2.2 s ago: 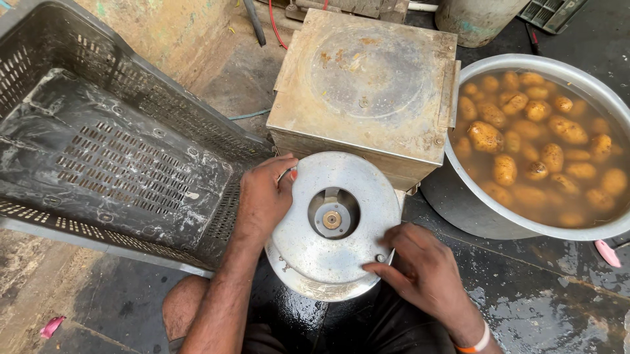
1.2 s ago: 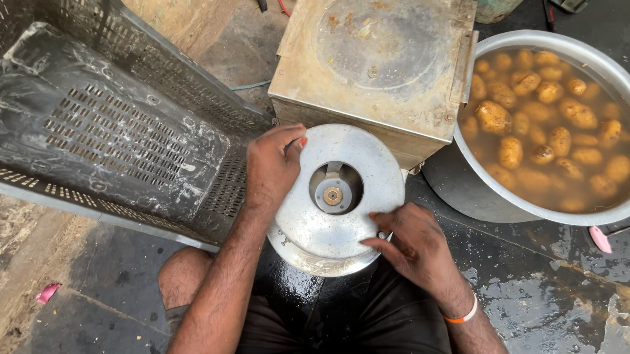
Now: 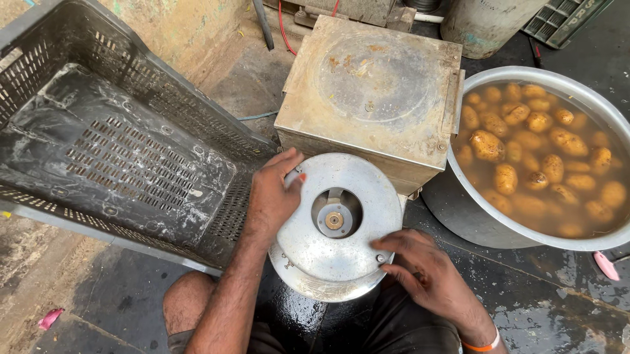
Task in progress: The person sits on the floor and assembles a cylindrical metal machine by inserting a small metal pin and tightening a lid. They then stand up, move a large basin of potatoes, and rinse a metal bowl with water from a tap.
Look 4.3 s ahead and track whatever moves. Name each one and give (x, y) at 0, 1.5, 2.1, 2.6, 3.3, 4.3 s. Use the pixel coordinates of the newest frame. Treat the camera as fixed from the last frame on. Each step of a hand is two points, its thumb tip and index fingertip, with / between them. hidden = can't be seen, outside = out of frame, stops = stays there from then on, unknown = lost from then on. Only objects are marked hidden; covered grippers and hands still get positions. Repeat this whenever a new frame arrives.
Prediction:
left hand: (304, 175)/(303, 153) (303, 171)/(291, 171) (296, 178)/(300, 156) (278, 203)/(279, 178) (274, 198)/(285, 176) (280, 201)/(284, 181)
right hand: (378, 274)/(374, 248) (378, 266)/(378, 239) (368, 223)/(368, 201) (299, 179)/(291, 151) (295, 172)/(289, 150) (297, 178)/(294, 157)

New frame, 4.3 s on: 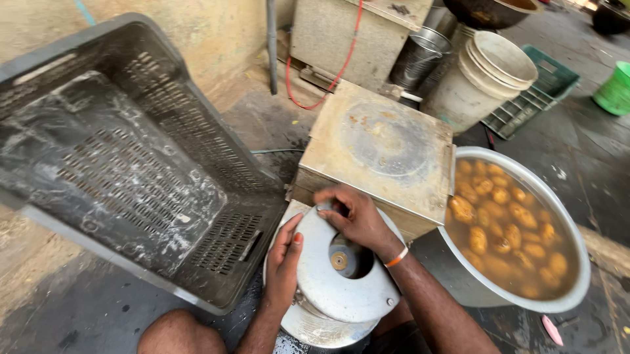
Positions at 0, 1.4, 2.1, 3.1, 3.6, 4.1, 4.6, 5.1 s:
round metal lid with center hole: (348, 261) (348, 260) (348, 260) (350, 259) (350, 262) (341, 262) (347, 253) (353, 243)
right hand: (319, 215)/(319, 196) (310, 206)/(312, 197) (325, 225)/(306, 205) (310, 202)/(300, 189) (311, 210)/(313, 199) (306, 205)/(296, 189) (311, 214)/(308, 200) (383, 173)/(373, 155)

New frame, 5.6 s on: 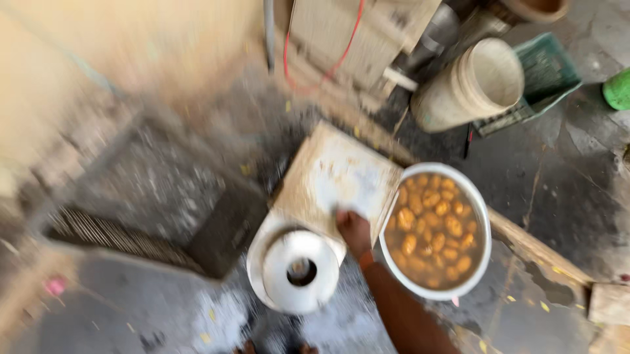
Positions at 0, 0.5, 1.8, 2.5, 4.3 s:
metal slicing machine: (327, 206) (327, 206) (329, 210) (329, 211) (335, 227)
left hand: (270, 300)/(244, 277) (330, 214)/(301, 178) (282, 270)/(256, 283) (269, 288)/(269, 291) (291, 323)/(281, 323)
right hand: (341, 210)/(343, 218) (430, 195)/(430, 201) (356, 152)/(355, 147) (315, 143)/(331, 144) (440, 268)/(440, 259)

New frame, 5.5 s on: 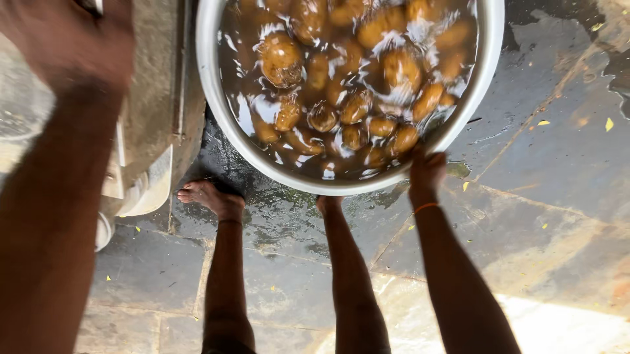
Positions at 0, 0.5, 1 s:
left hand: outside/(92, 1) outside (192, 28)/(165, 10)
right hand: (416, 145)/(425, 157) outside (360, 30)/(366, 30)

